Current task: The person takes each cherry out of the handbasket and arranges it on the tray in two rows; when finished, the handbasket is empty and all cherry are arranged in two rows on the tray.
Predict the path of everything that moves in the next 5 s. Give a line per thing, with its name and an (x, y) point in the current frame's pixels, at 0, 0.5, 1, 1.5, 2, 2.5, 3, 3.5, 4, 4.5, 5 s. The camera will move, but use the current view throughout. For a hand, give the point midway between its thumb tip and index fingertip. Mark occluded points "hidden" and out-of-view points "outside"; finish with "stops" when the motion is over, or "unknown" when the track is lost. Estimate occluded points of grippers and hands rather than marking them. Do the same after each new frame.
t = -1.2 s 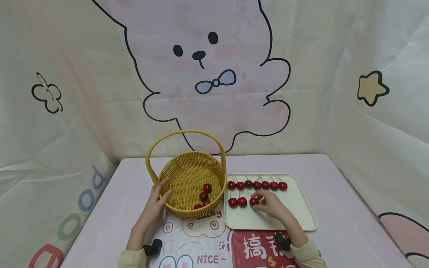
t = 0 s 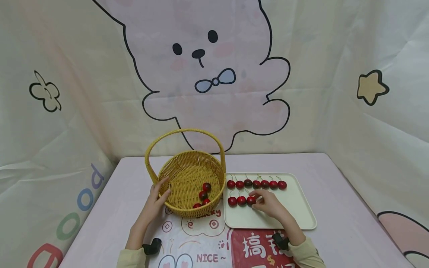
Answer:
red cherry: (197, 205) (197, 205) (197, 205) (197, 205) (197, 205) (197, 205) (197, 206) (195, 201) (192, 194) (196, 187) (202, 186)
right hand: (255, 203) (256, 199) (244, 193) (219, 192) (202, 195) (198, 204) (198, 207) (196, 203) (193, 195) (198, 188) (203, 187)

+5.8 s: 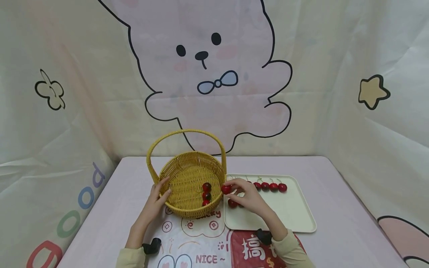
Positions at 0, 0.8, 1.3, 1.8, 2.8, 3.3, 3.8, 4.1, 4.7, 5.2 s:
red cherry: (227, 189) (251, 193) (261, 200) (262, 205) stops
right hand: (229, 192) (253, 195) (264, 202) (265, 207) (265, 203) (267, 204) (266, 204) (265, 204) (263, 198) (241, 190)

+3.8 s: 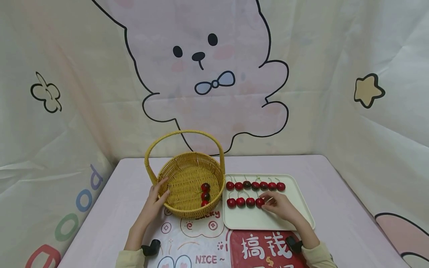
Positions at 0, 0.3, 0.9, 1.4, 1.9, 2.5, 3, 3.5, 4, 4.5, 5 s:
dark red cherry: (205, 188) (205, 188) (205, 188) (205, 188) (205, 188) (205, 188) (205, 187) (205, 185) (204, 178) (206, 179) (212, 182)
right hand: (265, 203) (264, 203) (262, 197) (240, 189) (217, 187) (207, 187) (206, 189) (205, 187) (205, 180) (207, 180) (214, 185)

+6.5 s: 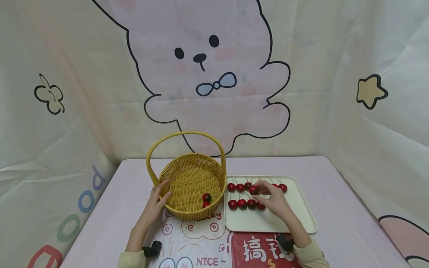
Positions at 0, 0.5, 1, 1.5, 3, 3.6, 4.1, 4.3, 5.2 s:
dark red cherry: (254, 191) (265, 194) (270, 199) (270, 202) stops
right hand: (256, 192) (268, 197) (274, 201) (274, 204) (274, 205) (266, 195) (236, 191) (223, 190) (207, 197)

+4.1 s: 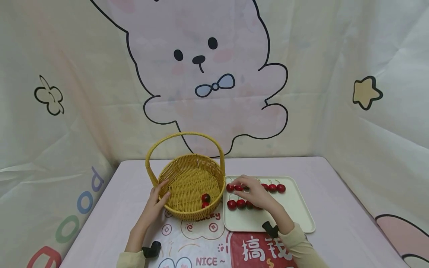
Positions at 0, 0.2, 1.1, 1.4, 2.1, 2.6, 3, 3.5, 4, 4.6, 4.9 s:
red cherry with dark patch: (206, 198) (206, 198) (205, 198) (205, 197) (202, 193) (204, 186) (215, 183) (236, 183) (254, 185) (274, 192) (278, 197)
right hand: (235, 191) (222, 190) (206, 197) (206, 198) (203, 194) (206, 188) (218, 185) (239, 186) (257, 188) (278, 194) (282, 199)

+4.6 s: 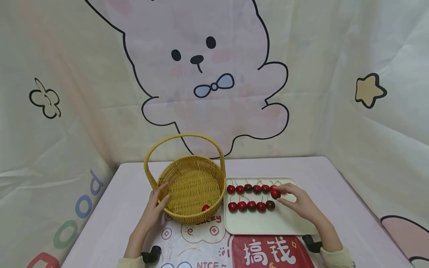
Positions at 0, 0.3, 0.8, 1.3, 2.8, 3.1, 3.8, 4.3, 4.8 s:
red cherry with dark patch: (276, 194) (280, 199) (281, 203) (280, 205) hidden hidden (279, 205) stops
right hand: (279, 196) (284, 201) (285, 204) (284, 205) (263, 196) (246, 194) (216, 194) (207, 200) (205, 207)

